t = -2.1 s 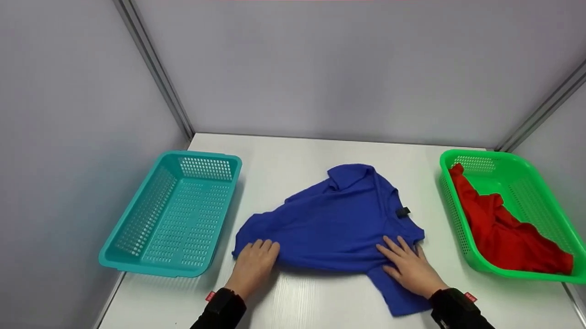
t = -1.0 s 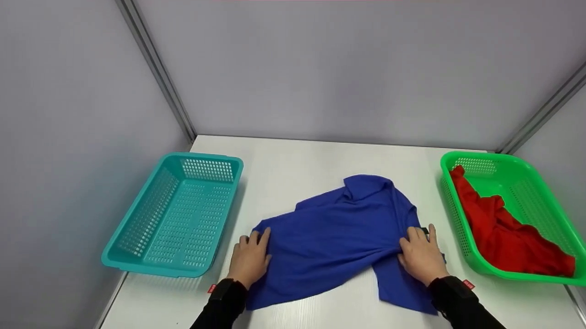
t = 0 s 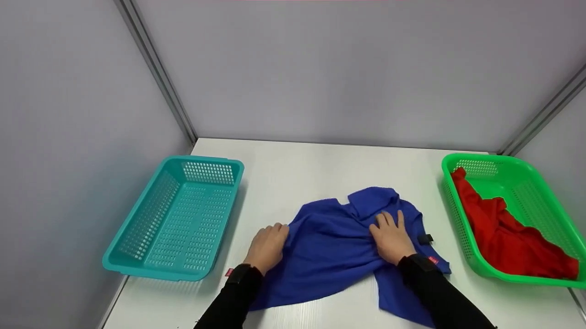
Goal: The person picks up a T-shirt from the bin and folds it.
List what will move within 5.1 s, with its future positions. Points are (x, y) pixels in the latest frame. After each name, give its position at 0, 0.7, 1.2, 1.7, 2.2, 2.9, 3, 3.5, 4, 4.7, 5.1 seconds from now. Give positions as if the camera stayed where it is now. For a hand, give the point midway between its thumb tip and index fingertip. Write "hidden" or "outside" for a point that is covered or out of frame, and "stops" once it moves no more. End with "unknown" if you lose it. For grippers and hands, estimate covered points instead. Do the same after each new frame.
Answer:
left hand: (280, 240) (291, 239) (294, 246) (297, 238) (287, 246) (280, 240) (279, 242) (264, 254) (273, 227) (290, 245) (292, 224)
right hand: (376, 234) (354, 225) (362, 222) (358, 220) (386, 222) (392, 226) (392, 226) (396, 221) (395, 211) (390, 222) (388, 220)

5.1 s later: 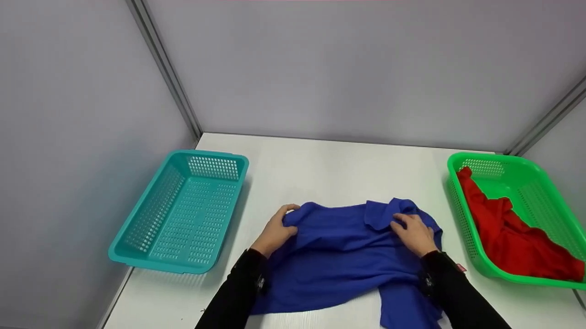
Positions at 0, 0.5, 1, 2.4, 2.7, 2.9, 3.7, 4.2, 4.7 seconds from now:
blue T-shirt: (346, 254) (346, 252) (346, 248) (361, 220) (356, 218) (345, 217) stops
left hand: (296, 220) (283, 209) (273, 191) (293, 204) (285, 239) (281, 243) (280, 260) (265, 246) (272, 240)
right hand: (392, 218) (397, 213) (424, 206) (403, 198) (394, 248) (386, 246) (401, 244) (404, 295) (423, 264)

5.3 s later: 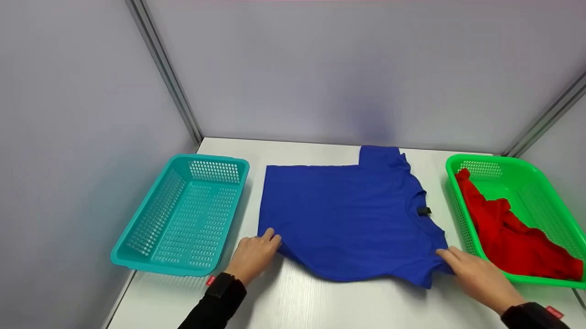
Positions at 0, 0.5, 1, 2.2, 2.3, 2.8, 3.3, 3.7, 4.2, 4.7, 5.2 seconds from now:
blue T-shirt: (350, 220) (350, 219) (351, 232) (352, 217) (353, 218) (350, 218) (349, 227) (349, 227) (348, 235) (346, 243) (346, 248)
left hand: (271, 245) (258, 252) (257, 265) (263, 214) (263, 214) (279, 238) (274, 252) (274, 251) (278, 237) stops
right hand: (444, 265) (462, 273) (458, 282) (439, 204) (436, 204) (415, 243) (410, 254) (405, 249) (405, 233) (404, 238) (406, 239)

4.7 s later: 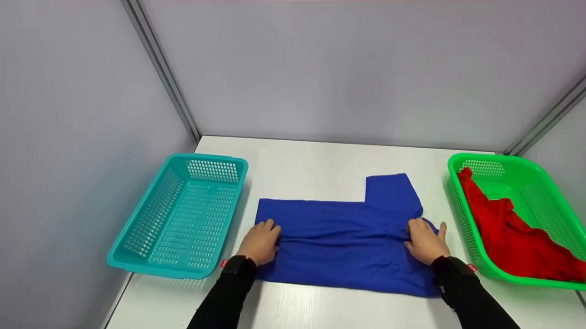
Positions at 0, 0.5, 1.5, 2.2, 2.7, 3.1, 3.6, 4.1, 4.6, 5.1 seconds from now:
blue T-shirt: (346, 244) (347, 249) (353, 257) (354, 256) (354, 250) (353, 243) (354, 251) (356, 261) (352, 262) (351, 262)
left hand: (277, 241) (275, 241) (271, 243) (273, 227) (271, 213) (269, 196) (264, 210) (264, 234) (278, 246) (277, 247)
right hand: (406, 238) (408, 240) (413, 227) (408, 218) (413, 195) (419, 171) (419, 209) (421, 262) (404, 258) (400, 280)

